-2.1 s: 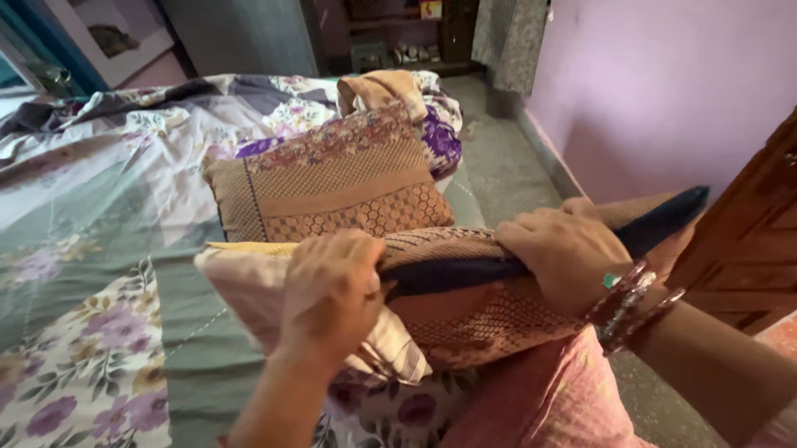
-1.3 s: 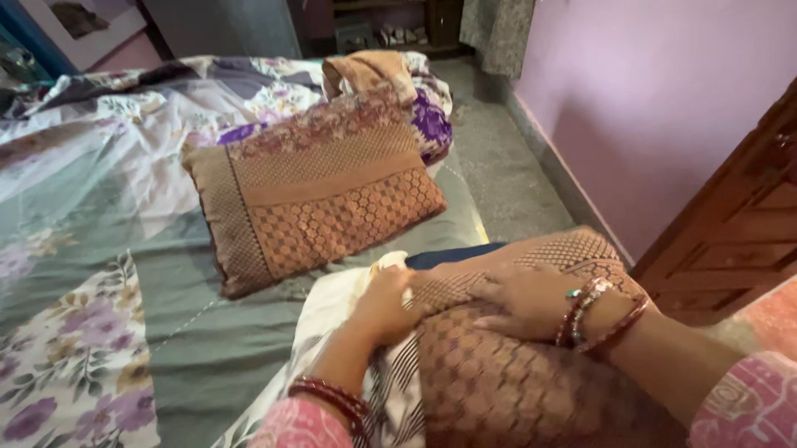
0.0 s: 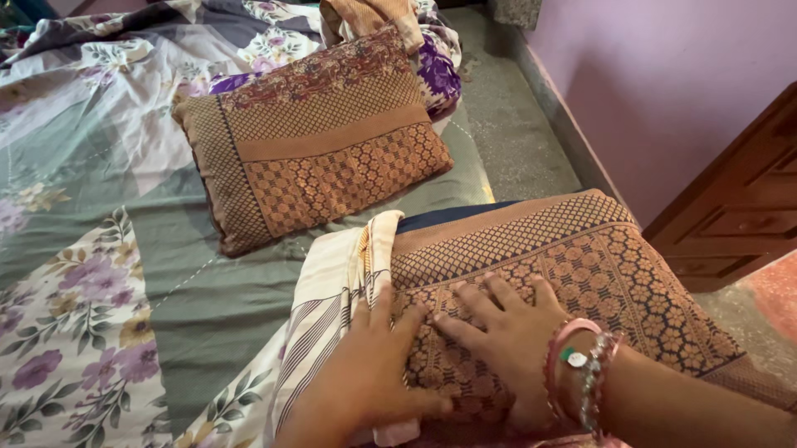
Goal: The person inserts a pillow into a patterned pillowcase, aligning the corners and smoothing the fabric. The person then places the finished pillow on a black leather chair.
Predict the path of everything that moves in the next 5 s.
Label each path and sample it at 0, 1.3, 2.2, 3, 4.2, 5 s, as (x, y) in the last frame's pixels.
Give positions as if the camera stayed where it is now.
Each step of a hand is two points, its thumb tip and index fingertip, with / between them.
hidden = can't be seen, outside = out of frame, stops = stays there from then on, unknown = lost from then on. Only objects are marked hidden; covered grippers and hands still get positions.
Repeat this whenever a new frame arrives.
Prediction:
brown patterned pillow with navy edge: (517, 311) (465, 230) (453, 234) (455, 236) (452, 239) (456, 250)
cream striped pillowcase: (339, 317) (284, 267) (307, 256) (292, 257) (263, 267) (262, 279)
left hand: (437, 412)/(417, 305) (392, 227)/(361, 171) (270, 225)/(244, 220) (306, 211)/(288, 214) (338, 230)/(336, 199) (364, 272)/(350, 217)
right hand: (516, 435)/(445, 318) (421, 270)/(393, 169) (431, 244)/(414, 163) (429, 250)/(421, 173) (445, 239)/(437, 180) (433, 301)/(417, 188)

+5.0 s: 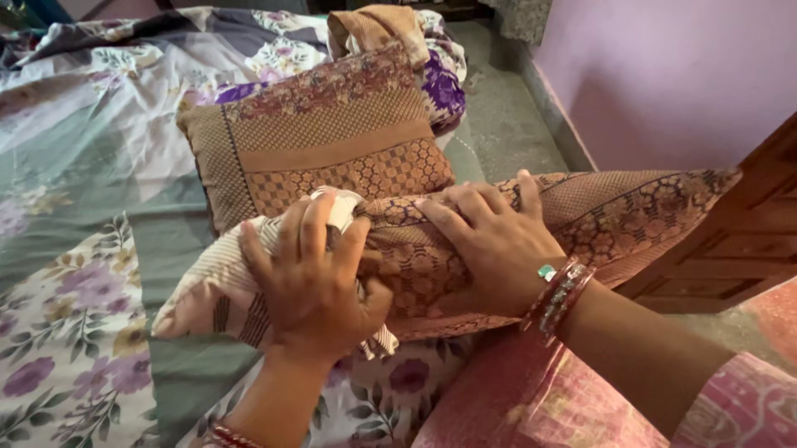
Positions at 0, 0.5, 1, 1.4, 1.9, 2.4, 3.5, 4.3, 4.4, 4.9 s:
brown patterned pillow with navy edge: (461, 258) (456, 251) (468, 230) (526, 265) (497, 294) (495, 299) (500, 292) (472, 271) (471, 264) (469, 255)
cream striped pillowcase: (274, 280) (276, 256) (243, 215) (283, 257) (348, 277) (341, 284) (333, 292) (301, 300) (302, 280) (294, 255)
left hand: (371, 277)/(359, 223) (319, 253)/(320, 204) (281, 199)/(308, 158) (319, 105)/(357, 112) (423, 258)/(417, 231) (367, 282)/(379, 244) (401, 364)/(378, 311) (369, 212)/(361, 211) (374, 190)/(363, 190) (425, 221)/(408, 197)
right hand: (437, 307)/(425, 197) (484, 217)/(458, 186) (494, 205)/(471, 175) (539, 178)/(517, 173) (494, 343)/(468, 256) (491, 366)/(468, 268) (496, 341)/(466, 321) (487, 230)/(502, 229) (441, 244)/(451, 203) (445, 253)/(436, 185)

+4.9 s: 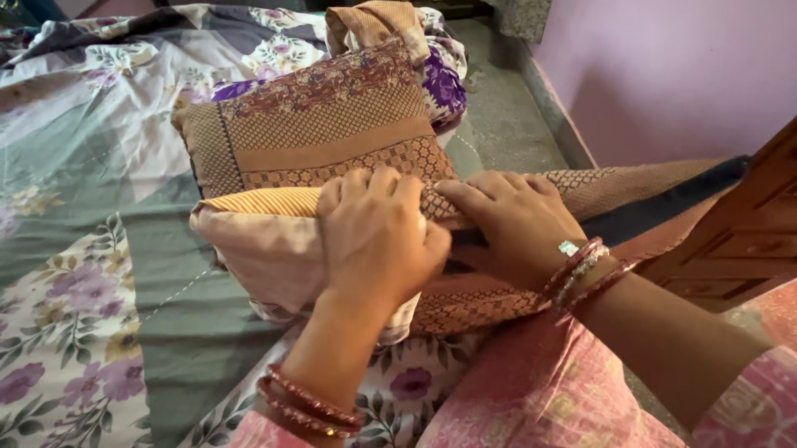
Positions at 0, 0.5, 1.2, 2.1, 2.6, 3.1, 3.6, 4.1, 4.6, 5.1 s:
brown patterned pillow with navy edge: (473, 255) (471, 249) (466, 248) (478, 243) (482, 243) (540, 254) (517, 301) (510, 308) (514, 301) (514, 302)
cream striped pillowcase: (293, 255) (295, 253) (297, 262) (302, 271) (308, 259) (304, 262) (348, 310) (337, 331) (332, 325) (324, 322)
left hand: (428, 220)/(410, 196) (354, 211)/(349, 198) (331, 215)/(328, 193) (322, 228)/(308, 193) (347, 246)/(300, 185) (333, 126)/(308, 123) (407, 257)/(385, 225) (393, 337)/(382, 305) (391, 357)/(388, 298) (377, 371)/(366, 299)
right hand: (448, 253)/(439, 183) (456, 237)/(450, 186) (445, 245)/(420, 198) (465, 261)/(465, 187) (536, 215)/(507, 194) (572, 165)/(553, 152) (460, 335)/(453, 267) (492, 389)/(433, 320) (483, 335)/(447, 298) (475, 308)/(457, 283)

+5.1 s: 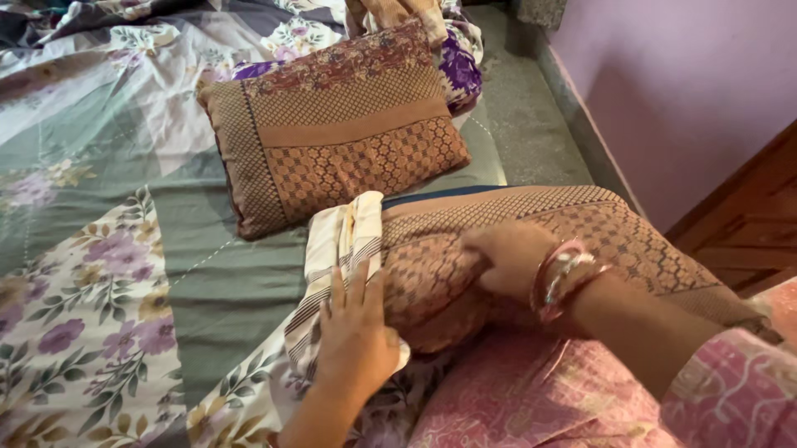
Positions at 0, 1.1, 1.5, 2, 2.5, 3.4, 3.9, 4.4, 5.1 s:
brown patterned pillow with navy edge: (523, 268) (535, 185) (511, 184) (504, 181) (496, 187) (498, 192) (496, 194) (512, 182) (533, 168)
cream striped pillowcase: (339, 286) (313, 221) (304, 235) (314, 230) (312, 236) (308, 244) (300, 269) (247, 208) (237, 125)
left hand: (389, 333)/(379, 265) (369, 209)/(345, 153) (373, 183)/(341, 131) (385, 171)/(357, 134) (350, 176)/(330, 148) (327, 199)/(329, 166) (280, 220)/(276, 192) (207, 129)/(219, 99) (182, 24)/outside
right hand: (485, 273)/(468, 251) (517, 161)/(479, 129) (461, 175)/(430, 126) (440, 217)/(427, 152) (452, 199)/(439, 168) (446, 213)/(435, 161) (451, 217)/(449, 139) (464, 207)/(472, 170) (527, 165)/(539, 148)

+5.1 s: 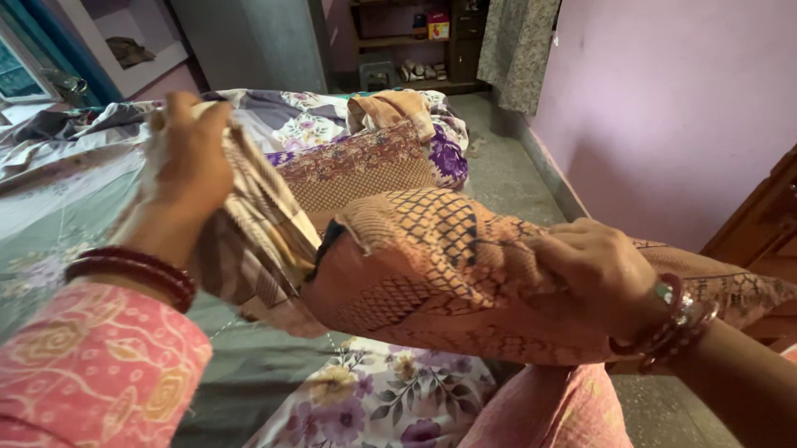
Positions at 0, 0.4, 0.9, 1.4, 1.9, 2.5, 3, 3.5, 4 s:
brown patterned pillow with navy edge: (523, 289) (539, 299) (524, 344) stops
cream striped pillowcase: (249, 230) (205, 164) (453, 231) (493, 289) (509, 300) (453, 190) (471, 246) (481, 237) (472, 257)
left hand: (211, 150)/(228, 110) (213, 80)/(220, 35) (417, 189)/(434, 130) (475, 288)/(441, 190) (460, 334)/(467, 311) (272, 186)/(260, 158) (268, 255)/(272, 243) (255, 241)/(255, 237) (456, 138)/(446, 134)
right hand: (518, 275)/(528, 259) (479, 305)/(494, 292) (481, 309)/(482, 283) (521, 248)/(494, 229) (513, 253)/(512, 242) (730, 4)/outside (679, 107)/(663, 133) (735, 116)/(709, 127) (447, 228)/(457, 163)

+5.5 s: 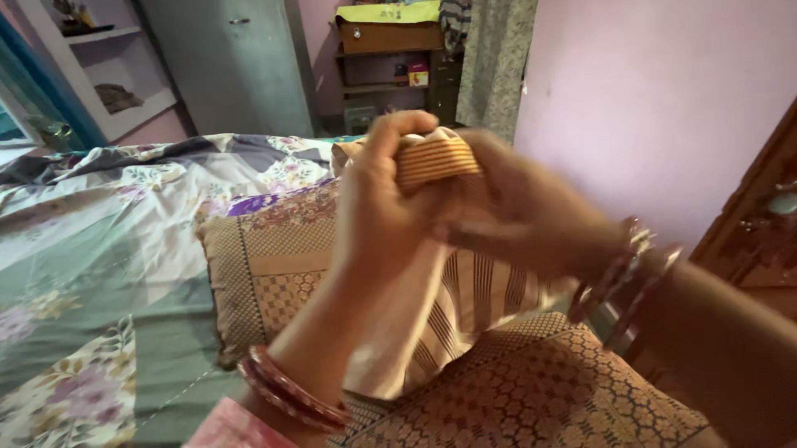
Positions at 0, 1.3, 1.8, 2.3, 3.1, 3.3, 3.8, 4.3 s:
cream striped pillowcase: (442, 268) (439, 275) (462, 288) (506, 270) (504, 260) (473, 266) (495, 271) (477, 260)
left hand: (448, 174)/(425, 136) (234, 228)/(232, 221) (372, 195)/(379, 176) (528, 279)/(449, 187) (447, 255)/(441, 247) (434, 245)/(434, 232) (508, 288)/(446, 241) (476, 313)/(463, 256)
right hand: (457, 221)/(463, 159) (646, 155)/(642, 143) (499, 196)/(508, 159) (517, 178)/(503, 173) (557, 192)/(584, 172) (486, 287)/(486, 227) (498, 292)/(503, 261) (512, 263)/(493, 293)

